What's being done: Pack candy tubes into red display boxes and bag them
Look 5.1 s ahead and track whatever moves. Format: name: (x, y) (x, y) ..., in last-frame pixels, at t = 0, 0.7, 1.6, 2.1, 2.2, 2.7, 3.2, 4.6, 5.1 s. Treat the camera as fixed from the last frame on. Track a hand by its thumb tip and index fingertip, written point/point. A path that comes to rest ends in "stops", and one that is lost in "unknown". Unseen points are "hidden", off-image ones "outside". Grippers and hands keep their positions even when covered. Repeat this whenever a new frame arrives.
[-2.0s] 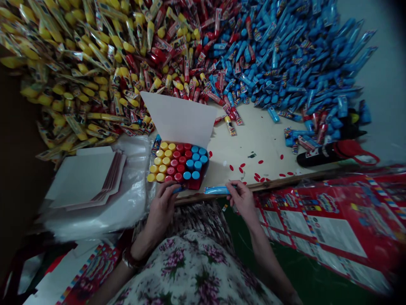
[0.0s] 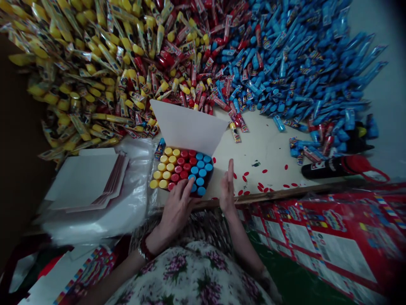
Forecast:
red candy display box: (183, 169) (181, 164) (182, 169) (182, 169) (181, 167) (179, 168) (179, 165) (184, 165) (175, 181)
blue candy tube: (193, 188) (190, 182) (192, 186) (193, 186) (190, 186) (188, 186) (187, 182) (196, 180) (190, 173)
blue candy tube: (201, 191) (204, 179) (204, 182) (205, 182) (203, 181) (200, 183) (200, 180) (205, 177) (190, 162)
left hand: (195, 197)/(195, 180) (153, 170)/(149, 153) (196, 207)/(196, 187) (194, 205)/(195, 188) (192, 204)/(194, 188) (159, 178)/(156, 159) (156, 171)/(163, 153) (170, 167)/(175, 143) (172, 192)/(160, 168)

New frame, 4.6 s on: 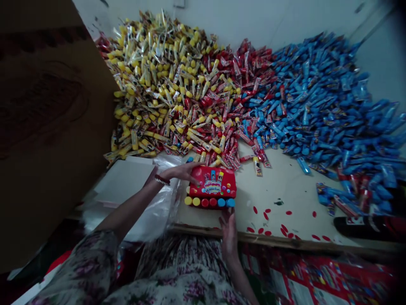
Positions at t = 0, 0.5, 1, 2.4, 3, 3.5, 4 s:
red candy display box: (212, 186) (207, 198) (201, 209) stops
blue candy tube: (221, 202) (224, 193) (219, 198) hidden (222, 198) stops
blue candy tube: (231, 202) (225, 184) (219, 189) stops
clear plastic bag: hidden hidden (136, 212) (127, 201) (187, 128) (203, 132) (209, 155)
left hand: (199, 185)/(206, 165) (199, 209)/(192, 184) unknown

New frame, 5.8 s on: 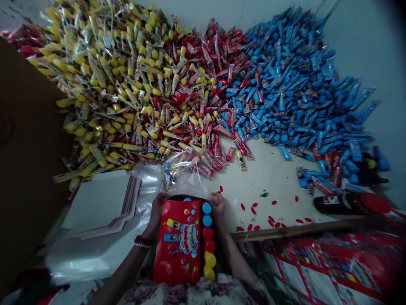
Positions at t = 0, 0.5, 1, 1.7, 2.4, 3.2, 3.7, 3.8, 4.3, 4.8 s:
red candy display box: (183, 240) (183, 240) (183, 240) (183, 240) (183, 240) (183, 240) (184, 226) (184, 226) (195, 213) (192, 209)
blue candy tube: (207, 220) (207, 220) (207, 220) (207, 220) (207, 220) (207, 220) (202, 208) (201, 209) hidden hidden
blue candy tube: (207, 208) (207, 208) (207, 208) (207, 208) (207, 208) (207, 208) (202, 198) (201, 198) hidden hidden
clear plastic bag: (188, 180) (187, 181) (187, 180) (188, 185) (187, 188) (186, 220) (183, 227) (183, 231) (192, 208) (184, 203)
right hand: (210, 199)/(209, 196) (210, 208)/(213, 205) (213, 213)/(211, 203) (214, 211)/(212, 204) (213, 199)/(213, 193) (225, 248)/(217, 249) (224, 274)/(224, 280) (228, 256)/(228, 261) (240, 189)/(237, 182) (161, 170)/(165, 173)

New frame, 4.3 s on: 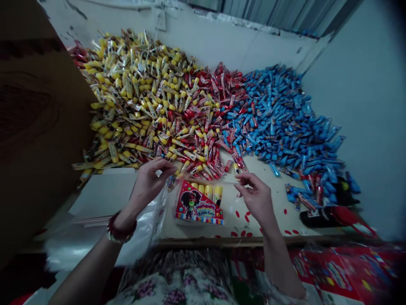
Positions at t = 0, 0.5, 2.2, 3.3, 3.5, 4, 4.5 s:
clear plastic bag: (201, 193) (193, 192) (190, 195) (194, 192) (194, 196) (194, 198) (193, 200)
left hand: (174, 169)/(174, 172) (178, 168)/(174, 164) (162, 175)/(164, 175) (186, 221)/(185, 224) (186, 218)/(189, 219) (192, 203)/(190, 207) (176, 197)/(174, 196)
right hand: (238, 183)/(236, 178) (177, 163)/(179, 167) (218, 206)/(260, 173) (206, 186)/(201, 186) (205, 194)/(199, 194) (203, 213)/(192, 213) (203, 224)/(193, 217)

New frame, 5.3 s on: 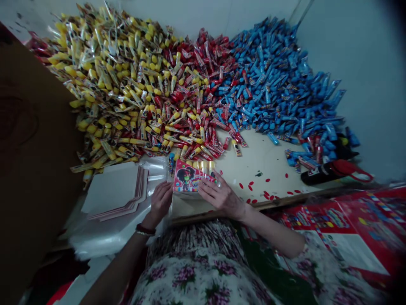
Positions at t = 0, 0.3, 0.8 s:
left hand: (170, 192)/(176, 189) (157, 183)/(159, 173) (206, 185)/(209, 167)
right hand: (207, 196)/(196, 192) (206, 198)/(197, 192) (244, 180)/(245, 177)

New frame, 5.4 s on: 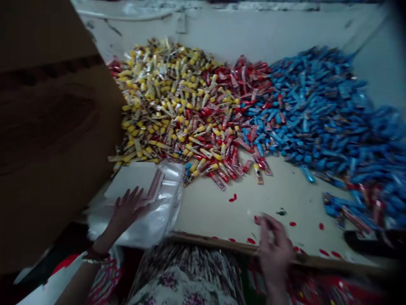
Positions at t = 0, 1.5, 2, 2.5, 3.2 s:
flat red and white box blank: hidden hidden (70, 217) (154, 120) (167, 128)
right hand: (263, 226)/(262, 219) (166, 271)/(155, 274) (106, 298)/(130, 208) (162, 146)/(158, 138) (172, 122)/(170, 121)

